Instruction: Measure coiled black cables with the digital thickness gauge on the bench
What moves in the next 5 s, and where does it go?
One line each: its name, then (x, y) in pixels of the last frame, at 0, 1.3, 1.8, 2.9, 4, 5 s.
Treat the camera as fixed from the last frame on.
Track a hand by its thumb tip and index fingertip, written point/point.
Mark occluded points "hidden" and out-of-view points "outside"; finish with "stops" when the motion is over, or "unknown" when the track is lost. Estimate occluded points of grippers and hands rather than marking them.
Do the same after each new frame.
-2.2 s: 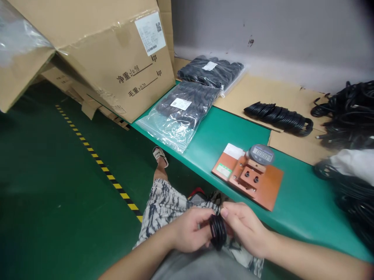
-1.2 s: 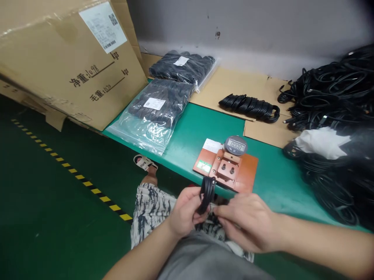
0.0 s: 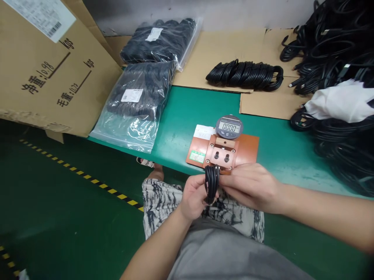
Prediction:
right hand: (225, 187)/(217, 184) (222, 180)/(217, 180) stops

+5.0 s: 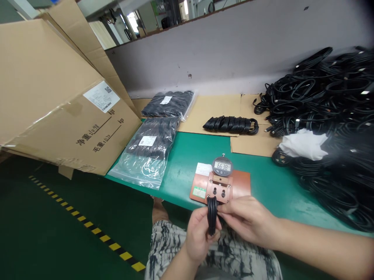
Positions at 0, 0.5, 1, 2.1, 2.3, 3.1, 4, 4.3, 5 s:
small coiled black cable: (212, 215) (210, 242) (219, 244) (216, 240) (215, 239) (211, 237) (210, 223) (212, 221) (212, 217)
left hand: (213, 214)/(218, 226) (212, 236)/(220, 250) (221, 236)/(233, 248) (242, 262)/(222, 236) (227, 247)/(225, 240) (215, 233)/(216, 237) (214, 219)/(219, 228) (212, 214)/(219, 224) (212, 210)/(219, 222)
right hand: (223, 214)/(219, 216) (230, 236)/(226, 233) (224, 231)/(229, 235) (232, 244)/(232, 244) (228, 236)/(225, 239) (230, 235)/(211, 237) (229, 229)/(212, 221) (229, 225)/(213, 218) (229, 221)/(213, 213)

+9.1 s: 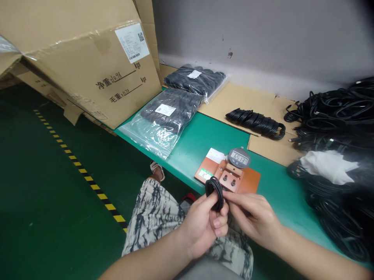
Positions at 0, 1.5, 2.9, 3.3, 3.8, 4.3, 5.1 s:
small coiled black cable: (214, 194) (214, 194) (215, 194) (215, 194) (220, 209) (222, 213) (222, 209)
left hand: (219, 189)/(222, 202) (221, 190)/(222, 203) (221, 189)/(222, 203) (221, 189)/(221, 203) (224, 209)/(225, 215) (225, 218)/(230, 211) (228, 214)/(228, 209)
right hand: (231, 204)/(222, 195) (232, 203)/(222, 194) (232, 203)/(222, 195) (231, 203)/(222, 195) (233, 223)/(229, 208) (231, 225)/(229, 221) (232, 219)/(230, 219)

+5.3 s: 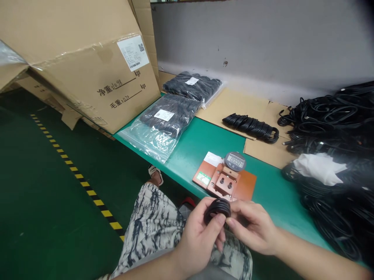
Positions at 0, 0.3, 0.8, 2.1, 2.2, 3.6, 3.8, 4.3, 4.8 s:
small coiled black cable: (217, 211) (220, 210) (225, 217) (210, 111) stops
small coiled black cable: hidden hidden hidden hidden (228, 118) (219, 218) (218, 219) (215, 219) (214, 219)
left hand: (221, 211)/(224, 210) (211, 216)/(225, 205) (214, 233)/(225, 216) unknown
right hand: (229, 221)/(227, 223) (233, 217)/(224, 216) (234, 217)/(223, 210) (236, 217)/(221, 215) (236, 217)/(221, 215) (229, 226)/(229, 227) (227, 224)/(233, 230) (223, 229)/(223, 223) (228, 218)/(215, 211)

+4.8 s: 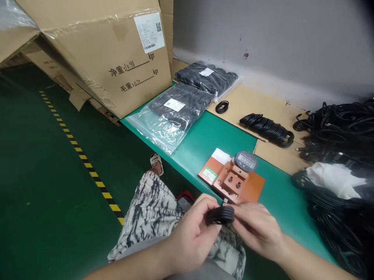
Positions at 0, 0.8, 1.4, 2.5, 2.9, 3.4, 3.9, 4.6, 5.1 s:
small coiled black cable: (220, 215) (220, 204) (221, 201) (222, 196) (224, 194) (225, 193) (224, 193) (228, 208) (226, 204)
left hand: (220, 222)/(223, 217) (222, 202)/(220, 212) (224, 198)/(219, 209) (225, 195)/(221, 205) (227, 193)/(222, 204) (228, 192)/(224, 203) (228, 192)/(225, 201) (229, 205)/(228, 216) (232, 215)/(235, 204)
right hand: (233, 216)/(223, 208) (235, 211)/(225, 204) (234, 209)/(224, 204) (235, 207)/(227, 200) (236, 205)/(227, 201) (236, 205)/(227, 202) (236, 205)/(227, 202) (237, 216)/(239, 211) (237, 214)/(244, 225)

